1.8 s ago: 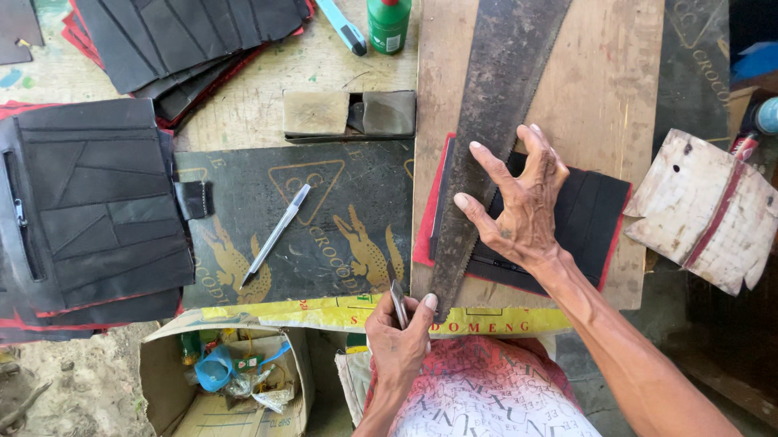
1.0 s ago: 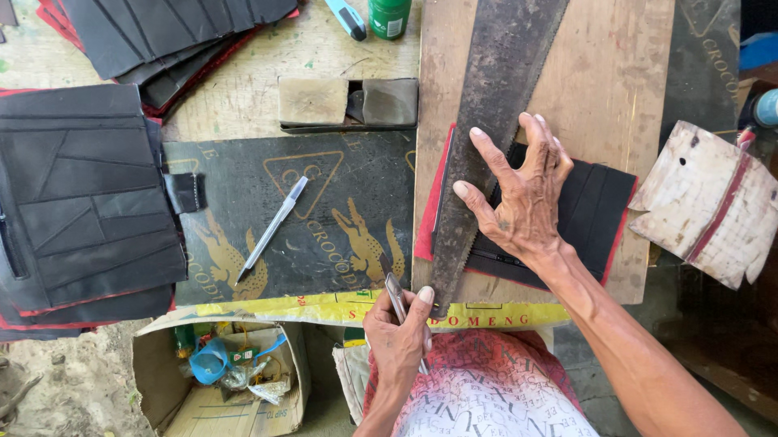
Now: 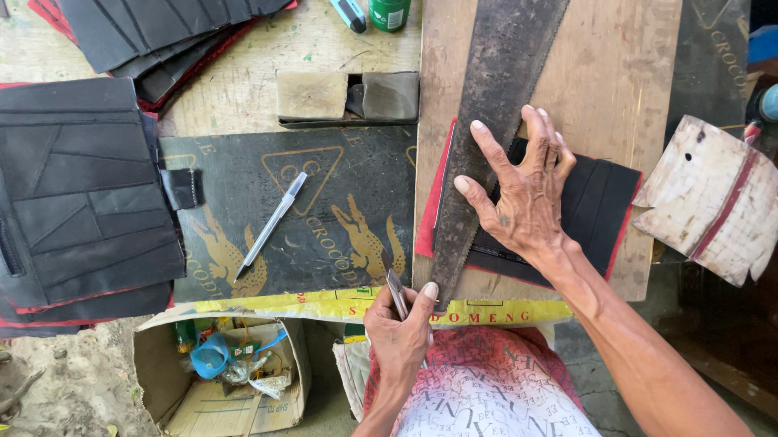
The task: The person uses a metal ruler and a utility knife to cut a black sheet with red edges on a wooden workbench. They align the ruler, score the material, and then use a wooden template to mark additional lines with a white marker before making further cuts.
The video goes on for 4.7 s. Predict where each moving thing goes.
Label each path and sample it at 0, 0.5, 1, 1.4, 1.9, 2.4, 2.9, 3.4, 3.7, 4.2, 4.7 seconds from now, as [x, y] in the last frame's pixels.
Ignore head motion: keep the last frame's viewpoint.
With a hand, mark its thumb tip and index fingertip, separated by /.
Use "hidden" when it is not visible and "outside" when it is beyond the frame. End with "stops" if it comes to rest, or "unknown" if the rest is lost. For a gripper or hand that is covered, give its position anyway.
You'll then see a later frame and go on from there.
silver utility knife: [401, 305] [401, 303] [402, 302] [403, 300] [361, 276] [453, 148] [456, 146] [461, 139] [446, 216] [431, 277] [428, 279]
left hand: [429, 288]/[420, 307] [428, 285]/[420, 305] [429, 284]/[421, 305] [430, 283]/[421, 304] [363, 278]/[381, 274] [451, 161]/[456, 143] [452, 153]/[460, 135] [458, 154]/[467, 152] [443, 224]/[446, 231] [430, 290]/[435, 278] [426, 299]/[435, 271]
right hand: [458, 182]/[476, 127] [459, 182]/[477, 128] [459, 182]/[476, 128] [454, 244]/[475, 133] [450, 240]/[473, 132] [462, 235]/[475, 128] [455, 238]/[473, 128] [455, 251]/[471, 131] [453, 250]/[470, 132] [448, 245]/[469, 132] [449, 245]/[468, 131]

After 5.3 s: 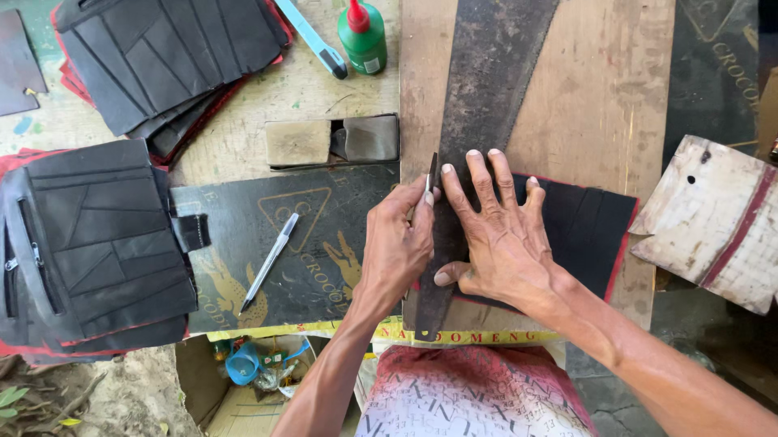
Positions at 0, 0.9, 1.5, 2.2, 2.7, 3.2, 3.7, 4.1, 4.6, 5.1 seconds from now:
rusty saw blade used as a ruler: [478, 134] [478, 134] [476, 132] [475, 132] [477, 130] [484, 124] [470, 162] [407, 182] [495, 66] [495, 66]
silver utility knife: [429, 188] [430, 205] [417, 307] [429, 187] [434, 185] [422, 304] [406, 344] [327, 329] [316, 255] [326, 277]
black zippered panel with red edges: [525, 240] [525, 240] [525, 240] [525, 240] [525, 240] [525, 240] [525, 240] [481, 290] [492, 230] [98, 315]
left hand: [427, 197]/[433, 174] [426, 217]/[432, 221] [413, 329]/[418, 305] [426, 192]/[436, 172] [431, 197]/[437, 199] [421, 329]/[424, 308] [426, 345]/[398, 319] [339, 330]/[316, 315] [319, 285]/[295, 264] [69, 338]/outside
right hand: [439, 284]/[444, 168] [442, 279]/[446, 165] [436, 275]/[446, 163] [435, 280]/[446, 166] [443, 275]/[449, 163] [441, 273]/[452, 162] [446, 285]/[468, 190] [467, 274]/[477, 215] [529, 216]/[528, 178] [336, 221]/[327, 183]

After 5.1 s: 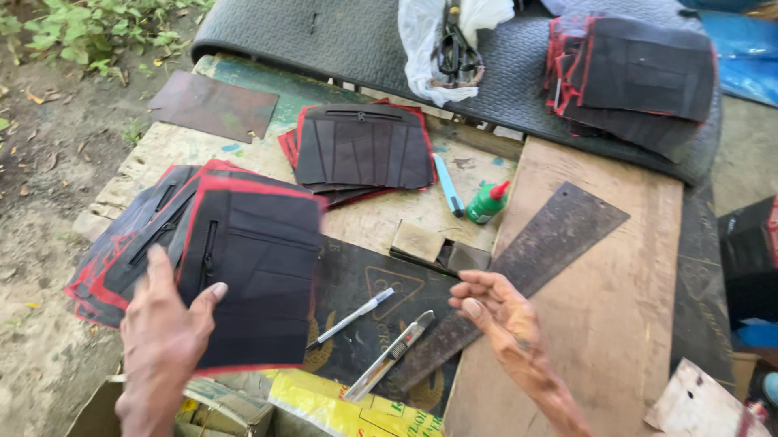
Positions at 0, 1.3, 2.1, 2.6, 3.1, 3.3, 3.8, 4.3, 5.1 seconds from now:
black zippered panel with red edges: [250, 274] [254, 251] stops
black zippered panel with red edges: [362, 148] [585, 275] [597, 362] [584, 380] [581, 378] [581, 377] [585, 369] stops
whitish template with red stripe: [711, 413] outside outside [756, 406] [763, 404] [760, 402] [748, 398] [726, 394] [704, 373]
left hand: [225, 278]/[184, 237] [526, 289]/[528, 237] [552, 334]/[543, 321] [526, 337]/[516, 319] stops
right hand: [466, 304]/[462, 279] outside outside [651, 418]/[668, 396] [650, 422]/[659, 408] [643, 420]/[654, 405] [657, 427]/[646, 403] [626, 426]/[643, 399] [624, 422]/[640, 393]

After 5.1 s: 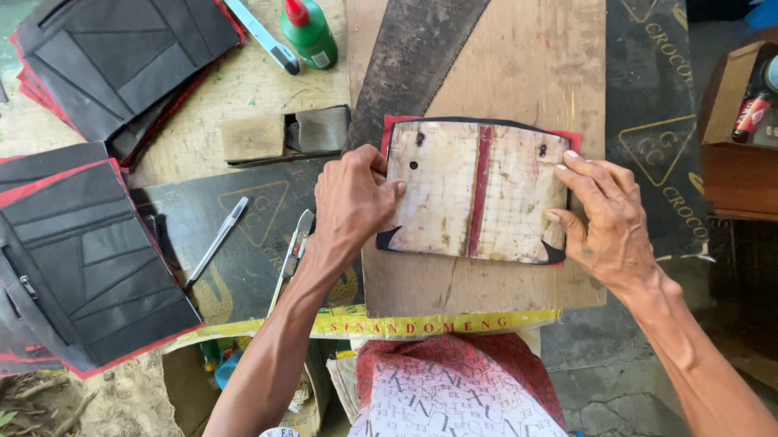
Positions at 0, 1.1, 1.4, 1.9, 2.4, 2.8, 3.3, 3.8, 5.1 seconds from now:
whitish template with red stripe: [479, 192] [475, 191] [472, 192] [474, 191] [477, 186] [479, 198] [480, 195] [473, 193] [478, 214]
left hand: [400, 184]/[383, 174] [394, 187]/[375, 183] [392, 187]/[374, 181] [393, 185]/[376, 179] [395, 180]/[378, 176] [397, 192]/[380, 187] [396, 190]/[379, 185] [391, 186]/[368, 182] [451, 197]/[459, 161]
right hand: [552, 212]/[559, 172] [550, 211]/[565, 164] [577, 200]/[565, 168] [526, 223]/[545, 165] [525, 218]/[543, 161] [526, 228]/[547, 171] [525, 228]/[549, 172] [518, 227]/[538, 170] [434, 253]/[480, 174]

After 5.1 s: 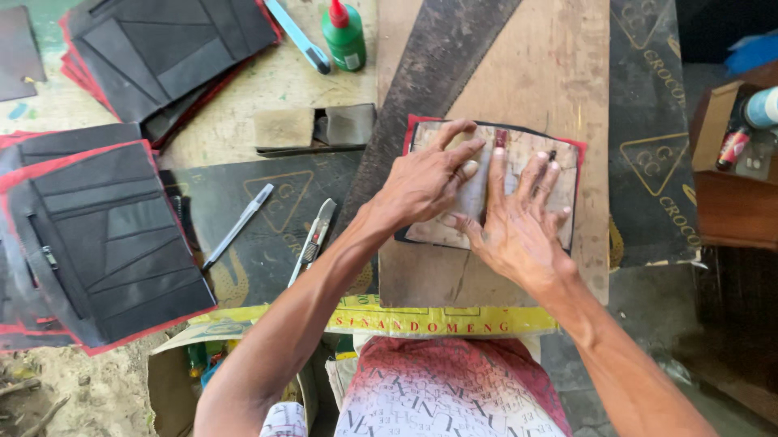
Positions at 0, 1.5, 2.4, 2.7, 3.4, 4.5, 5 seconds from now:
white marker pen: [238, 226] [239, 210] [574, 218] [570, 225] [573, 234] [565, 219] [592, 194]
left hand: [470, 172]/[477, 143] [231, 223]/[225, 224] [551, 232]/[565, 220] [547, 234]/[560, 229] [551, 229]/[575, 226] [547, 216]/[563, 216] [565, 209]/[564, 204]
right hand: [452, 222]/[496, 153] [442, 221]/[477, 147] [429, 224]/[475, 164] [432, 221]/[477, 161] [435, 222]/[474, 163] [435, 215]/[478, 156] [433, 207]/[476, 151]

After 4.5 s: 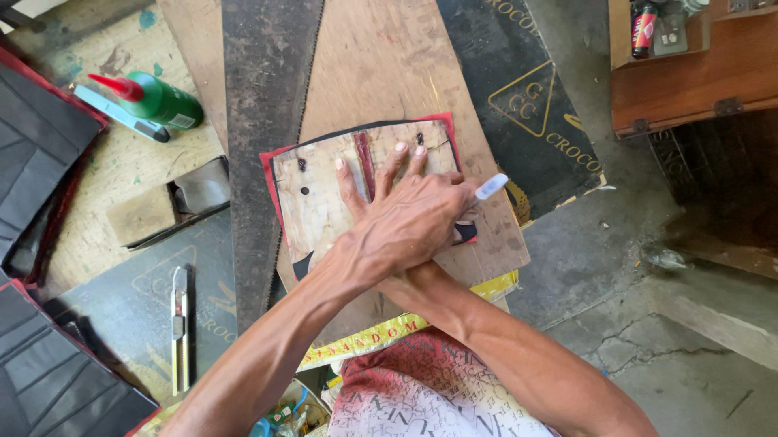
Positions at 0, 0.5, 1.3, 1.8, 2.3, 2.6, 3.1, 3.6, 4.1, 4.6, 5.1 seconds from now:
white marker pen: [480, 194] [500, 157] [506, 167] [509, 171] [505, 156] [510, 166] [515, 181] [504, 154] [478, 122] [511, 168] [481, 123]
left hand: [448, 208]/[468, 199] [467, 192]/[467, 184] [469, 197]/[474, 192] [468, 197]/[477, 193] [472, 183]/[472, 180] [474, 185]/[477, 185] [478, 196]/[483, 192] [474, 175]/[481, 168] [454, 148]/[459, 140] [480, 185]/[472, 175] [453, 141]/[459, 135]
right hand: [334, 253]/[346, 180] [332, 243]/[346, 174] [334, 245]/[345, 179] [335, 250]/[344, 186] [335, 249]/[343, 185] [335, 250]/[342, 187] [337, 252]/[343, 190] [335, 235]/[344, 176] [335, 236]/[344, 178] [338, 247]/[343, 190] [344, 229]/[348, 184]

